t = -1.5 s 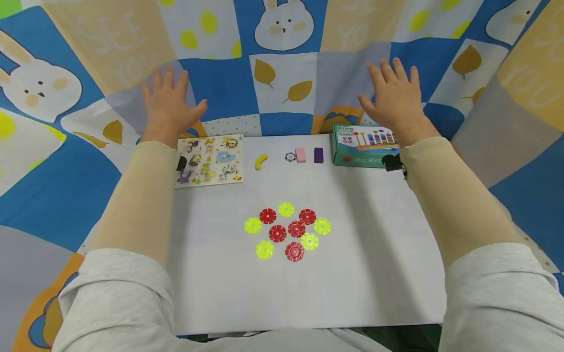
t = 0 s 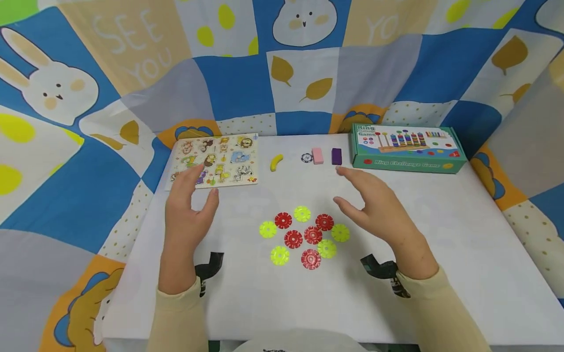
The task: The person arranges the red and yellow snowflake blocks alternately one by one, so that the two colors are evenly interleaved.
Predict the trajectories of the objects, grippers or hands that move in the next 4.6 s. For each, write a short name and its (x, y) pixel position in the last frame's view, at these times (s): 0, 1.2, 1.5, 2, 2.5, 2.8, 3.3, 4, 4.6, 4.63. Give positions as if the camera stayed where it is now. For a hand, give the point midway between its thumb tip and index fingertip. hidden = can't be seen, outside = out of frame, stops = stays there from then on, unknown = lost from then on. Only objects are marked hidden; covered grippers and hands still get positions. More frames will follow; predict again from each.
yellow snowflake block: (268, 229) (267, 230) (266, 231) (267, 230) (267, 223) (261, 212) (238, 192) (225, 196) stops
left hand: (210, 178) (270, 232) (271, 233) (272, 234) (271, 222) (263, 210) (239, 192) (225, 196) stops
right hand: (336, 186) (284, 223) (286, 224) (288, 226) (288, 224) stops

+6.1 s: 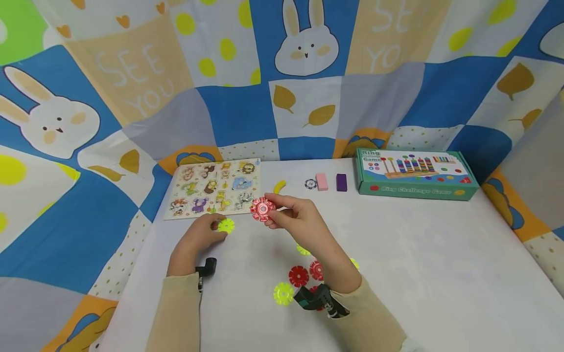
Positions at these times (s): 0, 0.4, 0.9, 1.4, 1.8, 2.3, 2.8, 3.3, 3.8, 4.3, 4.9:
red snowflake block: (262, 208) (252, 202) (248, 213) (250, 221) (248, 223) stops
left hand: (226, 229) (228, 227) (230, 226) (230, 226) (233, 226) (247, 224) stops
right hand: (268, 205) (256, 199) (251, 211) (253, 217) (255, 222) (255, 222) (253, 219) (260, 231) (290, 239) (312, 238) (306, 249)

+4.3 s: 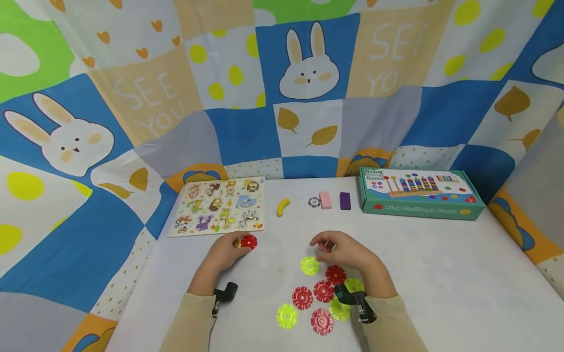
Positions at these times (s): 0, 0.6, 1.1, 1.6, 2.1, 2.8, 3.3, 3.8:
yellow snowflake block: (309, 265) (307, 266) (308, 269) (306, 256) (296, 221) (281, 217) (274, 228) (271, 239)
right hand: (315, 255) (309, 266) (311, 270) (304, 255) (297, 221) (281, 217) (275, 228) (271, 238)

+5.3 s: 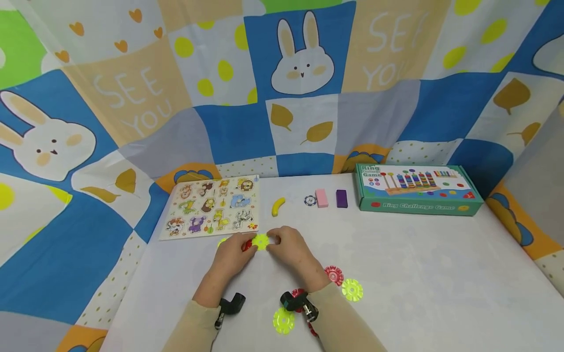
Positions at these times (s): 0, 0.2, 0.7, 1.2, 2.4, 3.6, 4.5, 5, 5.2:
red snowflake block: (333, 276) (333, 276) hidden hidden (333, 275) (334, 258) (297, 215) (284, 215) (282, 220)
right hand: (268, 242) (270, 237) (270, 237) (286, 256) (331, 274) (333, 257) (301, 216) (288, 215) (285, 220)

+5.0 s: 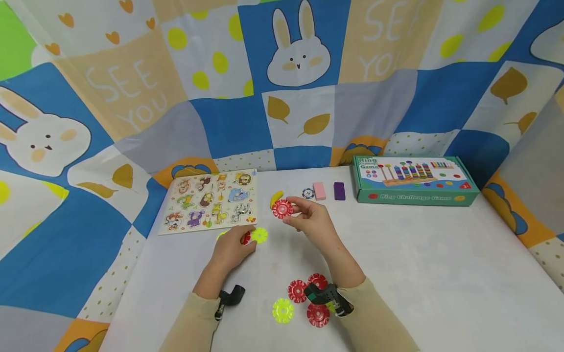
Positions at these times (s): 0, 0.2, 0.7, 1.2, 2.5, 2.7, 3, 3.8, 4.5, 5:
red snowflake block: (282, 208) (280, 213) (278, 232) stops
left hand: (256, 237) (256, 237) (256, 237) (256, 238) (279, 234) stops
right hand: (286, 208) (283, 214) (280, 231) (281, 234) (284, 227) (283, 225) (285, 225) (323, 258) (344, 284) (349, 280)

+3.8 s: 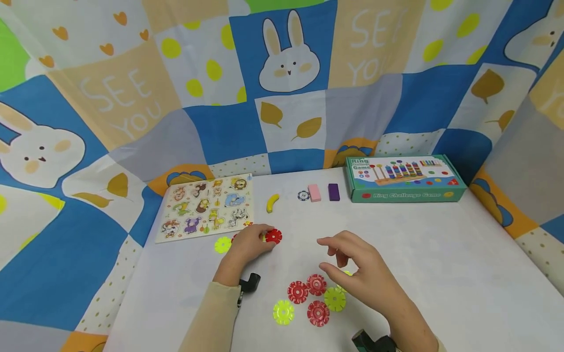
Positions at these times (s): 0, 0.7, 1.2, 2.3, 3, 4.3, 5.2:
yellow snowflake block: (346, 278) (346, 278) (346, 280) (351, 275) (324, 225) (294, 231) (290, 234)
right hand: (320, 256) (342, 281) (346, 278) (351, 272) (330, 222) (296, 230) (296, 235)

